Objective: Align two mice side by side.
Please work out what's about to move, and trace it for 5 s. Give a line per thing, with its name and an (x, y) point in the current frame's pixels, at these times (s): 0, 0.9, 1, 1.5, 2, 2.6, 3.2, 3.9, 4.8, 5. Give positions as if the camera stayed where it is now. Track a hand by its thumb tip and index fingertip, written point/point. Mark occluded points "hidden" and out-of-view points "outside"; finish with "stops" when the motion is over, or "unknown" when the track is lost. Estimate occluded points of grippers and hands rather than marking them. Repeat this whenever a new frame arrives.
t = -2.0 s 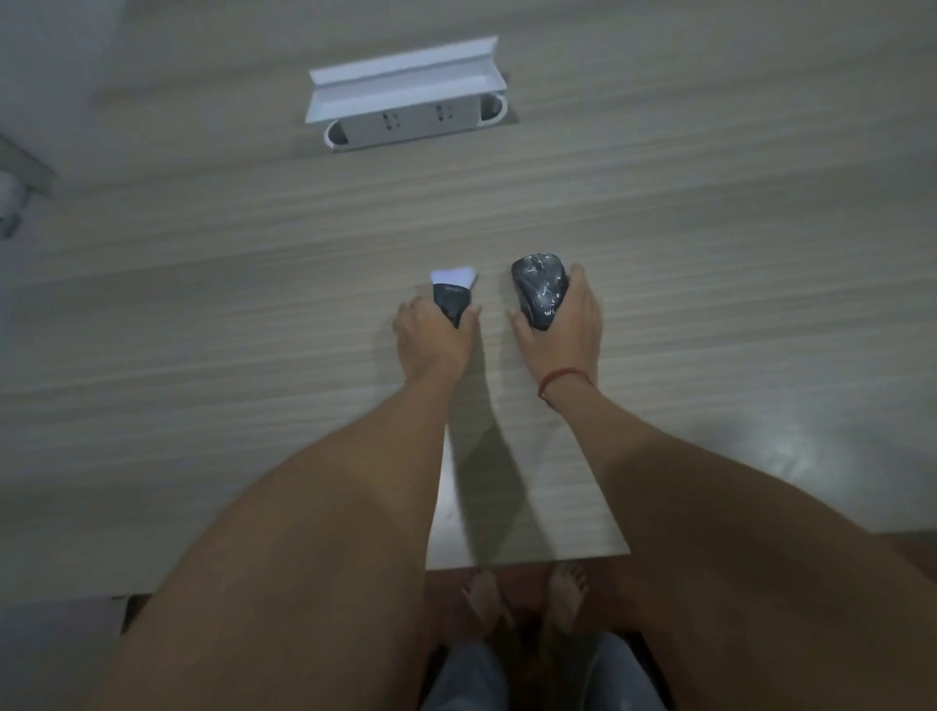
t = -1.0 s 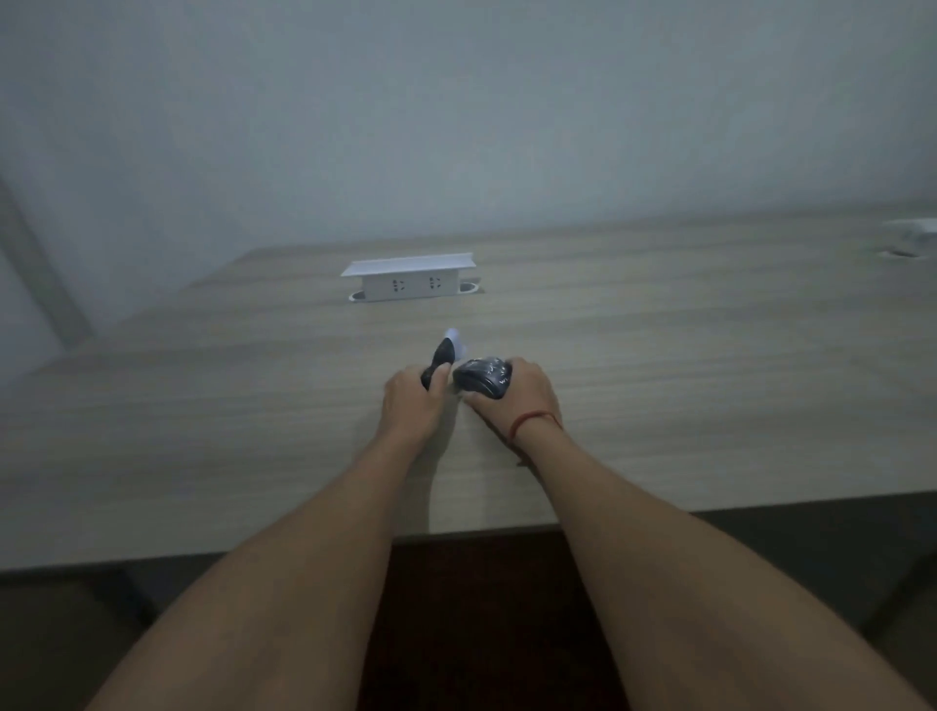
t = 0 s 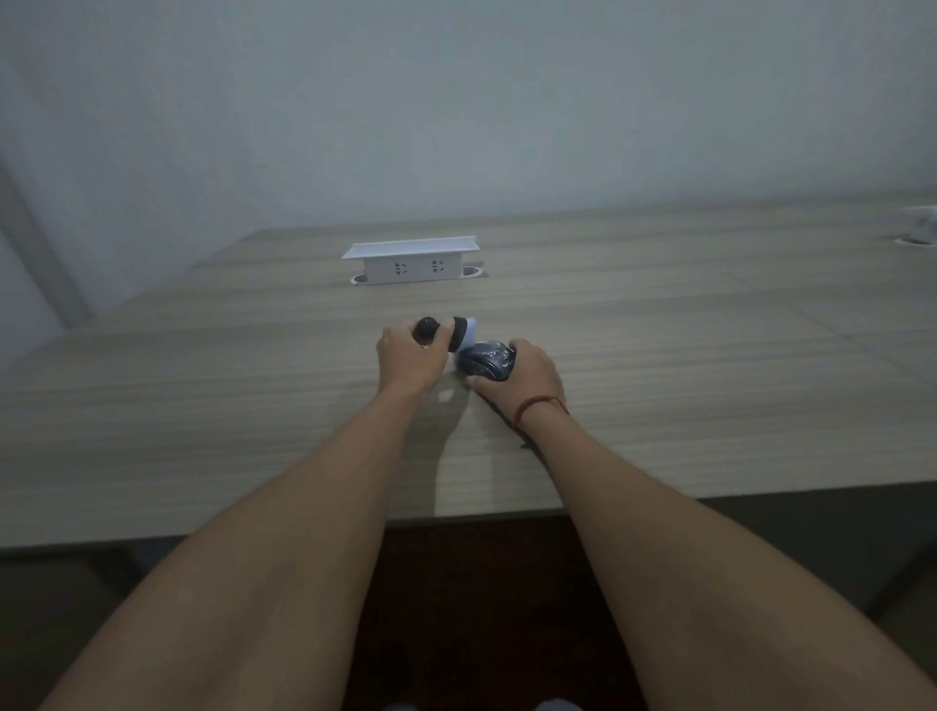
black brush with white bristles: (452, 333) (474, 336) (459, 340) (437, 354) (456, 357) (445, 356) (453, 360) (433, 352) (455, 338) (430, 346)
left hand: (446, 317)/(437, 343) (465, 310)/(452, 328) (446, 313)/(431, 326) (416, 336)/(407, 347) (439, 341)/(438, 361) (428, 338)/(423, 356) (438, 348)/(446, 363) (421, 335)/(417, 349) (450, 314)/(438, 325) (415, 316)/(410, 332)
right hand: (464, 380)/(499, 362) (470, 380)/(494, 362) (471, 380)/(493, 363) (483, 356)/(492, 341) (494, 346)/(491, 355) (497, 348)/(493, 351) (501, 348)/(499, 348) (467, 382)/(488, 361) (466, 380)/(498, 349) (464, 383)/(486, 357)

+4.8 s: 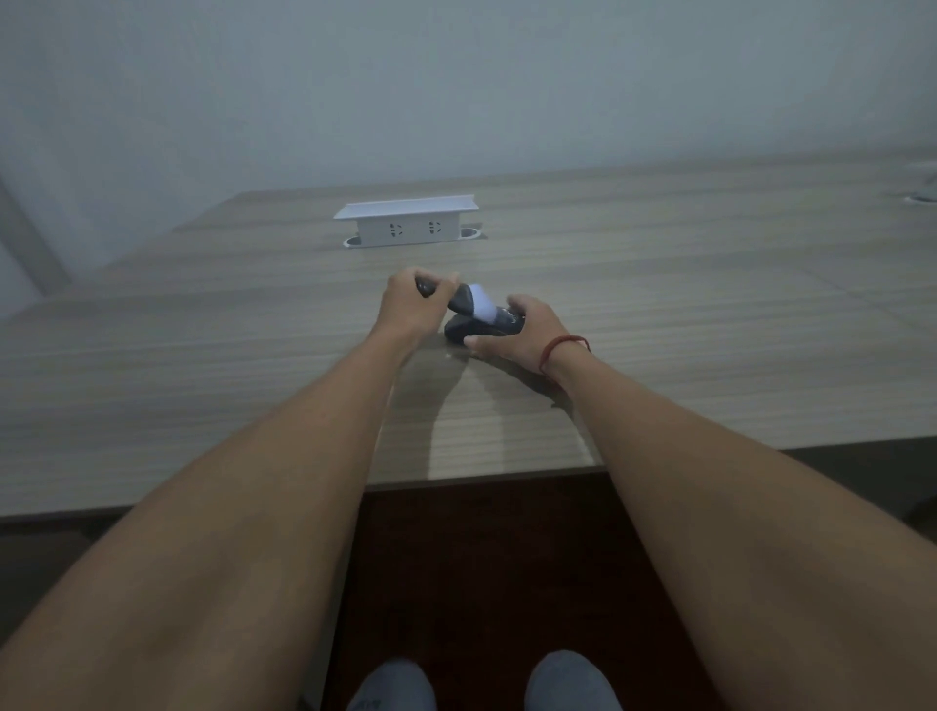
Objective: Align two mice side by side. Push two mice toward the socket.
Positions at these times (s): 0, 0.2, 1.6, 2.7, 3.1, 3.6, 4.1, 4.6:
black brush with white bristles: (458, 298) (432, 307) (431, 322) (416, 301) (427, 312) (435, 309) (426, 303) (432, 319)
left hand: (453, 271)/(440, 284) (416, 275)/(410, 293) (417, 292)/(408, 305) (395, 259)/(395, 291) (407, 278)/(404, 298) (414, 275)/(408, 295) (398, 259)/(399, 290) (419, 269)/(411, 295)
right hand: (471, 341)/(502, 309) (469, 344)/(490, 318) (474, 309)/(521, 288) (475, 325)/(510, 301) (472, 319)/(515, 295) (443, 345)/(493, 303) (456, 354)/(492, 301) (454, 356)/(487, 301)

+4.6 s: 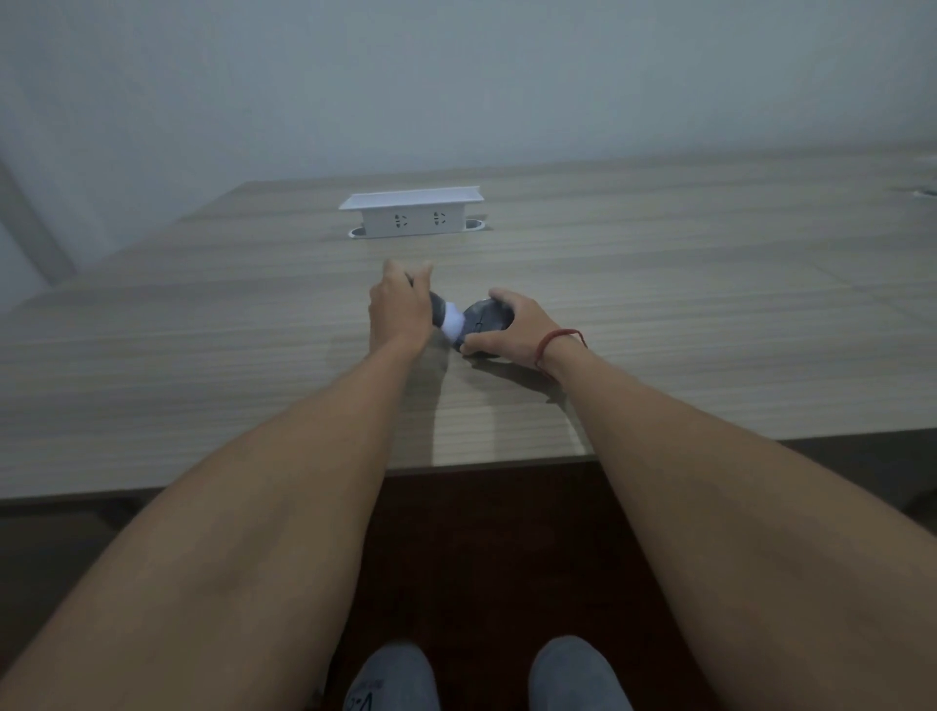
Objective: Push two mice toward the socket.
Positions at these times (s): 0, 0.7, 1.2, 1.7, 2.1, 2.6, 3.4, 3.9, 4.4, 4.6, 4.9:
black brush with white bristles: (438, 309) (443, 277) (442, 306) (450, 308) (425, 302) (445, 294) (444, 299) (443, 327) (453, 332) (451, 331) (429, 318)
left hand: (426, 260)/(417, 286) (417, 229)/(417, 265) (413, 261)/(414, 296) (434, 259)/(433, 299) (408, 248)/(406, 275) (422, 241)/(420, 268) (411, 250)/(407, 273) (429, 284)/(423, 314) (436, 289)/(428, 315) (434, 286)/(429, 317) (395, 269)/(396, 298)
right hand: (459, 346)/(492, 292) (441, 348)/(481, 296) (466, 353)/(487, 296) (459, 348)/(485, 295) (465, 343)/(481, 294) (466, 346)/(480, 309) (481, 315)/(477, 333) (489, 312)/(490, 306) (497, 306)/(497, 305) (497, 304)/(497, 311) (459, 334)/(508, 295)

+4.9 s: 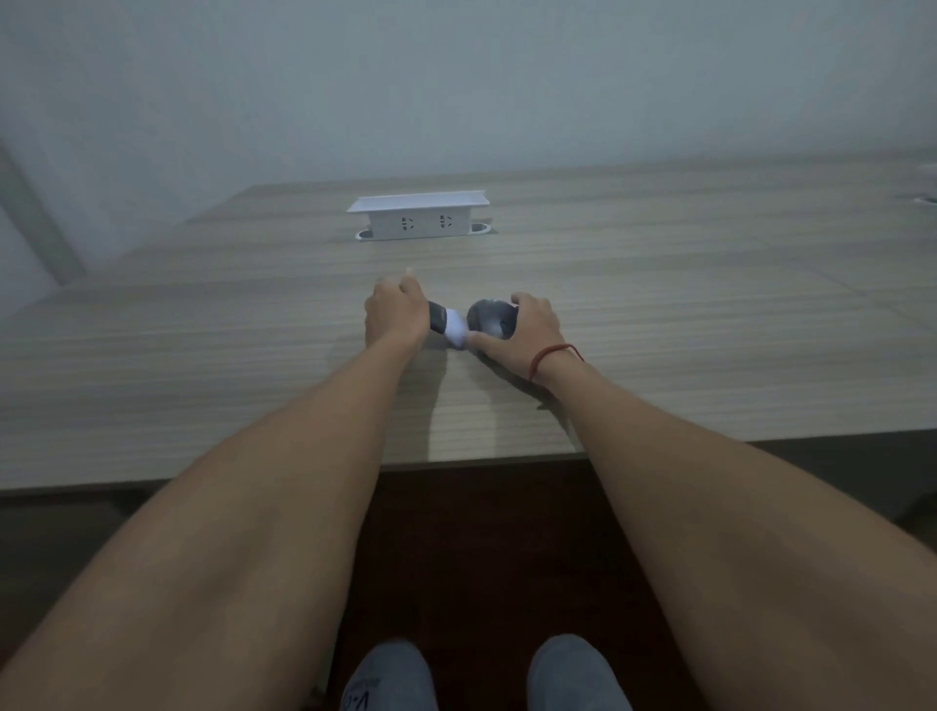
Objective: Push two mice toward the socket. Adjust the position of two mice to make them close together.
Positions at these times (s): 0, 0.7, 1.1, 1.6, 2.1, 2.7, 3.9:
black brush with white bristles: (436, 318) (435, 285) (433, 282) (468, 295) (474, 287) (451, 294) (450, 314)
left hand: (404, 270)/(404, 299) (403, 250)/(410, 277) (398, 250)/(409, 280) (455, 268)/(442, 281) (468, 255)/(442, 263) (440, 265)/(427, 273) (436, 288)/(435, 306)
right hand: (466, 333)/(515, 296) (482, 352)/(492, 305) (470, 336)/(502, 302) (476, 349)/(494, 309) (477, 350)/(496, 312) (475, 348)/(499, 310) (508, 296)/(504, 309)

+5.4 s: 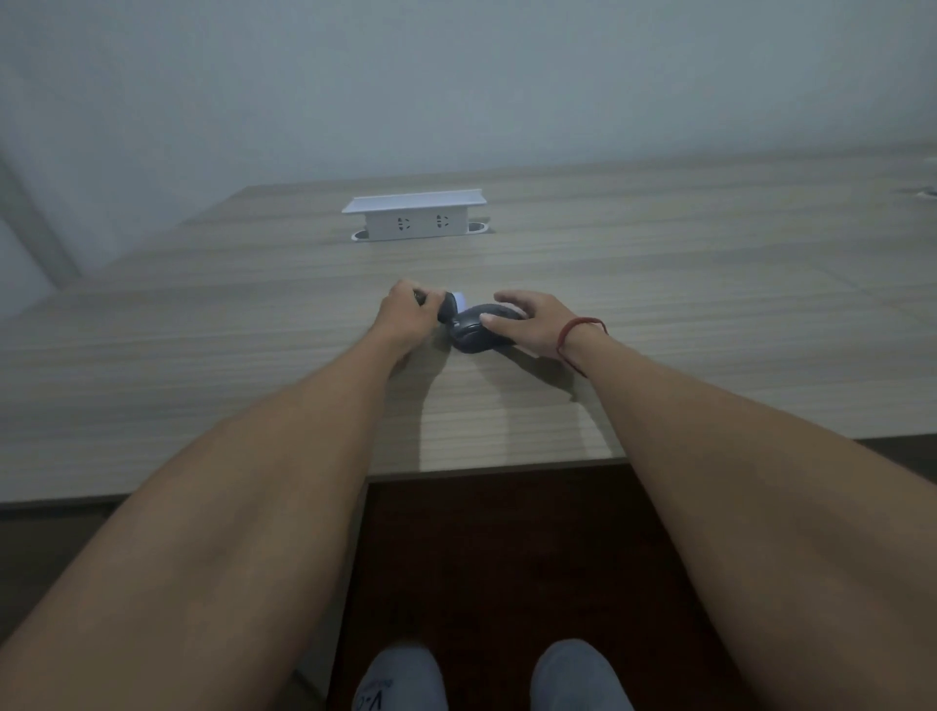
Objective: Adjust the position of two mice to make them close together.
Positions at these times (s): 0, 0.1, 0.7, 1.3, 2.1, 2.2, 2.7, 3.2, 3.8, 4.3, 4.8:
black brush with white bristles: (445, 306) (442, 310) (448, 305) (463, 333) (449, 289) (464, 290) (447, 299) (464, 291) (452, 334) (428, 333) (425, 332)
left hand: (444, 287)/(435, 303) (439, 291)/(438, 310) (442, 284)/(436, 316) (457, 312)/(447, 323) (437, 270)/(434, 288) (452, 274)/(452, 291) (435, 275)/(428, 293) (449, 270)/(445, 286) (439, 320)/(433, 324) (422, 313)/(409, 340) (436, 342)/(410, 328)
right hand: (481, 321)/(493, 302) (491, 312)/(506, 298) (518, 312)/(514, 309) (509, 307)/(509, 321) (509, 309)/(508, 323) (507, 309)/(501, 324) (509, 309)/(502, 325) (508, 308)/(507, 328) (510, 304)/(507, 310) (525, 287)/(529, 316) (465, 327)/(497, 311)

